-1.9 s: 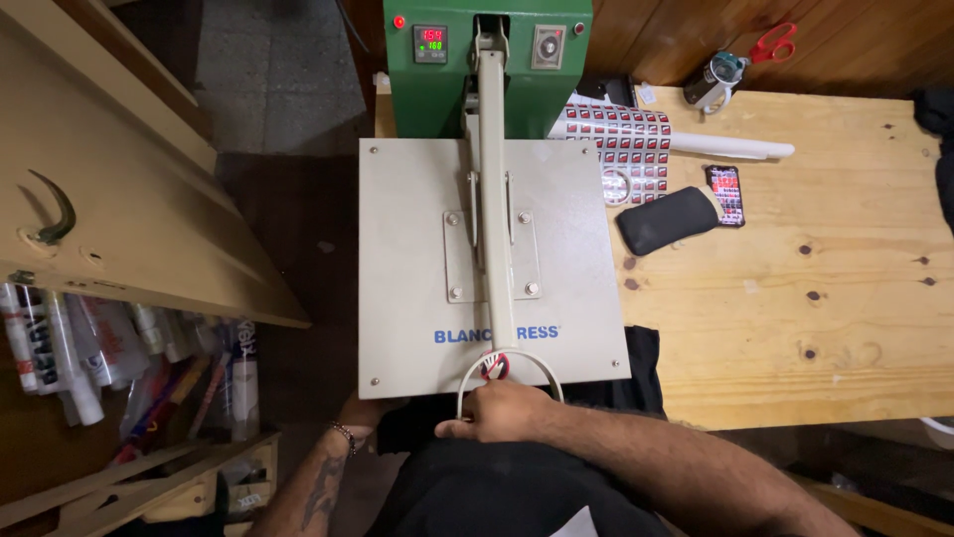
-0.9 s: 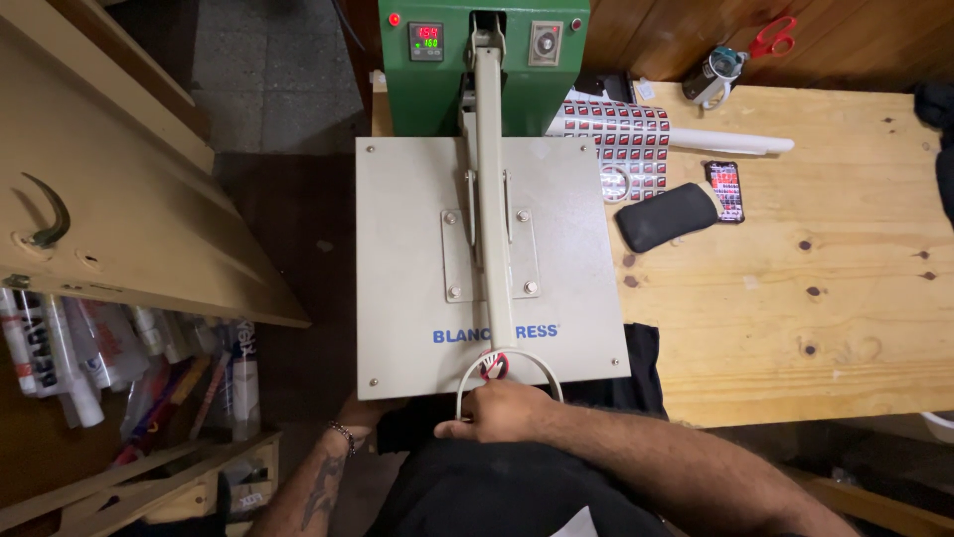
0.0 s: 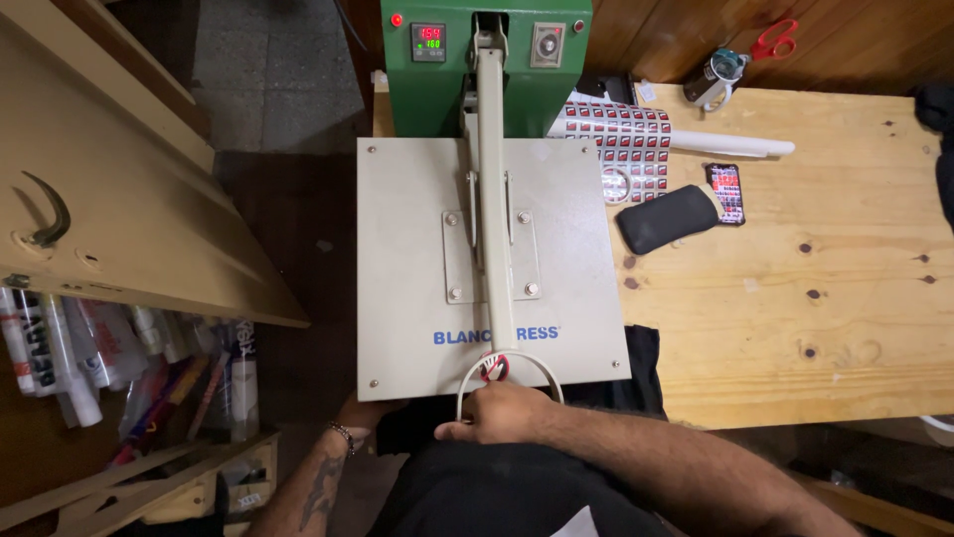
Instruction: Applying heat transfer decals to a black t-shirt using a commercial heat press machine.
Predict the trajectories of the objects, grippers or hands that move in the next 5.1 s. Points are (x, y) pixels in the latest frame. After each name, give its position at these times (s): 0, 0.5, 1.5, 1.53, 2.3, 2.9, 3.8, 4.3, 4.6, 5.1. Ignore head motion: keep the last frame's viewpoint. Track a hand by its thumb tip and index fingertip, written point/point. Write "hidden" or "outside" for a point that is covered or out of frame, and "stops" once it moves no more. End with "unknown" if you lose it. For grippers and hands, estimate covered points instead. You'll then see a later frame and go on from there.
beige heat press lid with lever handle: (493, 265) (492, 263) (486, 241) (485, 240) (490, 235) (527, 222) stops
black Alpinestars t-shirt: (589, 395) (589, 395) (589, 395) (589, 395) (481, 364) (494, 372) outside outside outside outside
left hand: (400, 395)/(399, 383) (403, 395)/(398, 377) (406, 400)/(388, 390) (405, 401)/(393, 389) (380, 441)/(371, 430) (376, 449)/(372, 431) outside outside outside outside

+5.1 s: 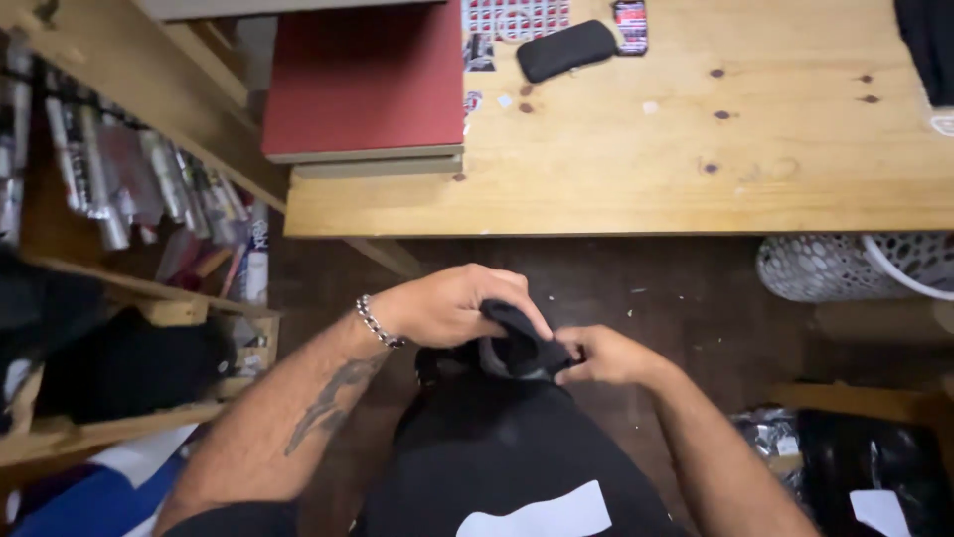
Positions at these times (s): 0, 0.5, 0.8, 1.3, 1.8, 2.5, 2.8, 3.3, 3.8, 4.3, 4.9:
black Alpinestars t-shirt: (514, 346) (621, 244) (699, 199) (812, 100) (739, 124) (735, 139) stops
translucent transfer film sheet: (499, 361) (595, 277) (627, 205) (789, 111) (748, 152) (760, 149) (748, 151) (751, 156) (752, 163) (764, 177) (820, 194)
left hand: (498, 334)/(538, 327) (527, 163)/(537, 150) (573, 117)/(571, 104) (667, 4)/outside (654, 144)/(658, 111) (667, 154)/(655, 115) (665, 154)/(655, 115) (670, 144)/(691, 138) (664, 161)/(681, 135) (665, 169)/(682, 140) (669, 171)/(683, 137)
right hand: (563, 376)/(559, 341) (762, 302)/(788, 296) (930, 278)/(941, 258) outside (741, 91)/(741, 84) (696, 128)/(687, 126) (720, 141)/(713, 142) (688, 151)/(689, 154) (710, 143)/(710, 157) (790, 149)/(788, 161) (879, 148)/(875, 162)

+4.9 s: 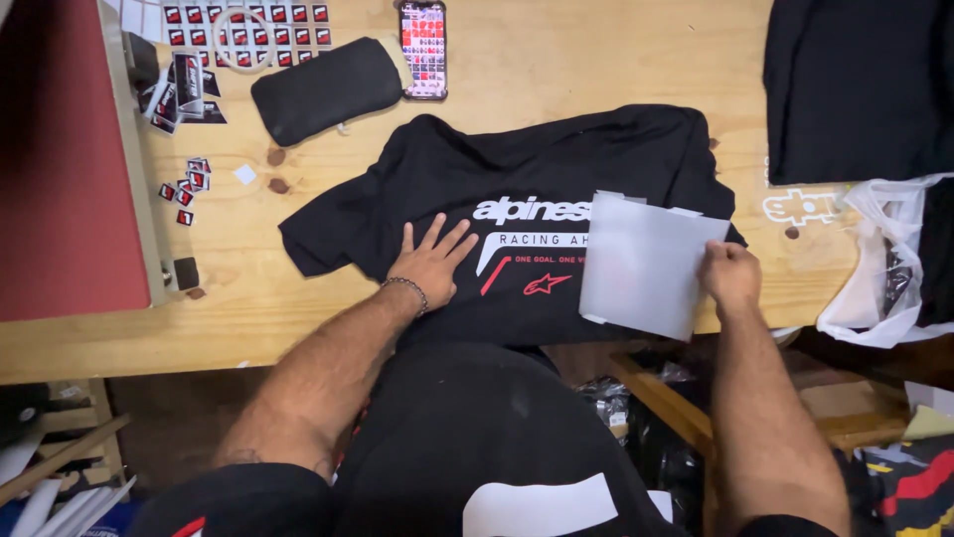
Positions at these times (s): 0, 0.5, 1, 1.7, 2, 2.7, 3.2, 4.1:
translucent transfer film sheet: (648, 268) (697, 255) (728, 244) (740, 180) (661, 250) (757, 374) hidden hidden
left hand: (448, 289)/(474, 237) (468, 268)/(468, 240) (448, 178)/(451, 132) (441, 125)/(429, 123) (656, 244)/(660, 158) (607, 320)/(603, 307) (494, 221)/(485, 219) (388, 143)/(382, 131)
right hand: (708, 244)/(703, 255) (780, 196)/(780, 210) (822, 118)/(844, 114) (784, 161)/(794, 149) (720, 230)/(714, 226) (769, 398)/(765, 390) (718, 345)/(709, 359) (722, 139)/(738, 130)

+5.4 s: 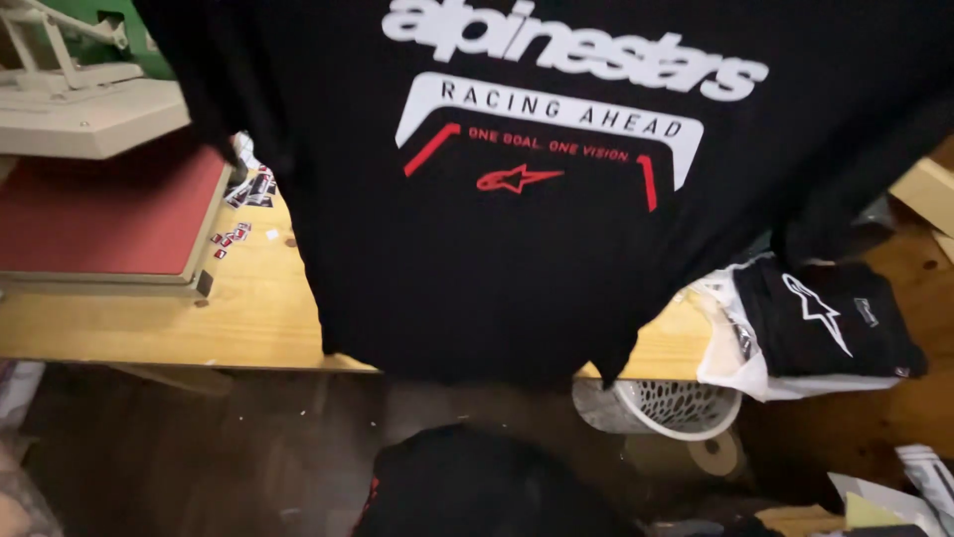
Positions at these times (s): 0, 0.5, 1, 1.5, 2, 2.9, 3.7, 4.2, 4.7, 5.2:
black Alpinestars t-shirt: (537, 149) (372, 222) (0, 384) outside (82, 272) (125, 243) (94, 251) (85, 229) (93, 218) (85, 210)

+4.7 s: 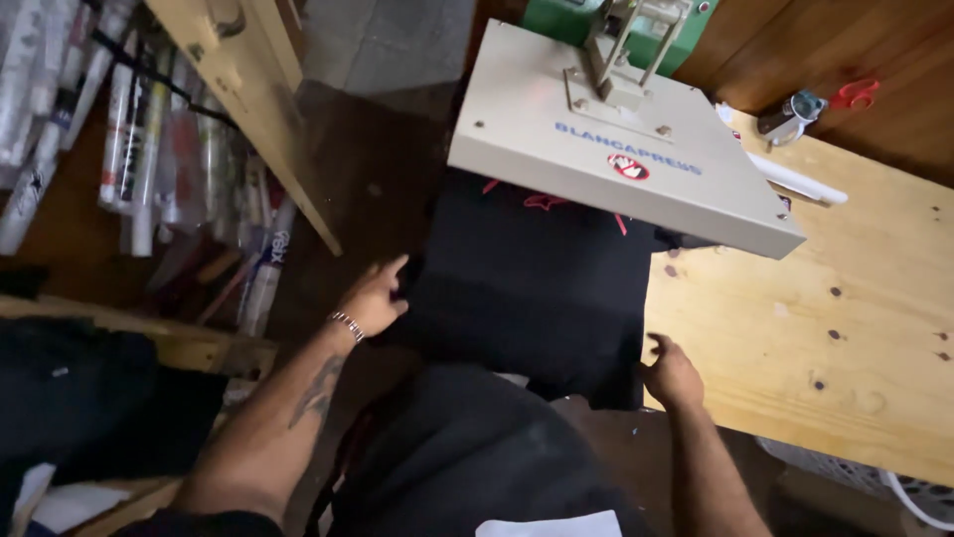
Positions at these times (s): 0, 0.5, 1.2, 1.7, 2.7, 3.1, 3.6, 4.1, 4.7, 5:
beige heat press lid with lever handle: (623, 119) (623, 119) (620, 145) (614, 35) (622, 104) (632, 122) (636, 122) (638, 127) (634, 126) (630, 128)
black Alpinestars t-shirt: (537, 283) (540, 276) (541, 298) (628, 346) stops
left hand: (412, 305)/(410, 257) (470, 251)/(435, 212) (454, 312)/(435, 268) (465, 316)/(434, 265) (419, 371)/(429, 350) (439, 292)/(439, 280) (458, 272)/(461, 262) (458, 282)/(459, 268) (455, 278)/(455, 263) (457, 278)/(448, 256)
right hand: (632, 360)/(648, 341) (600, 319)/(647, 283) (742, 443)/(696, 350) (656, 202)/(677, 181) (522, 287)/(539, 318) (520, 292)/(545, 316) (517, 313)/(549, 312) (517, 312)/(548, 313) (515, 312)/(549, 316) (512, 319)/(549, 321)

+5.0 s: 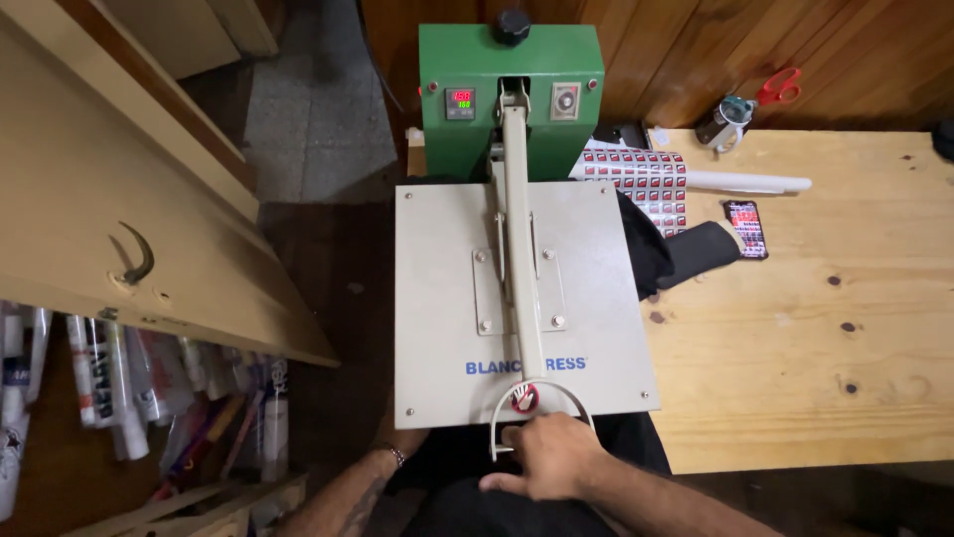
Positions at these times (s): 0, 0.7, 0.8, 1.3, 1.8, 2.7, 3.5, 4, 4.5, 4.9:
left hand: (434, 403)/(418, 380) (434, 410)/(429, 398) (435, 408)/(430, 395) (434, 410)/(429, 392) (433, 409)/(431, 393) (436, 410)/(425, 390) (439, 407)/(432, 390) (438, 408)/(431, 388) (438, 410)/(433, 393) (437, 413)/(433, 399)

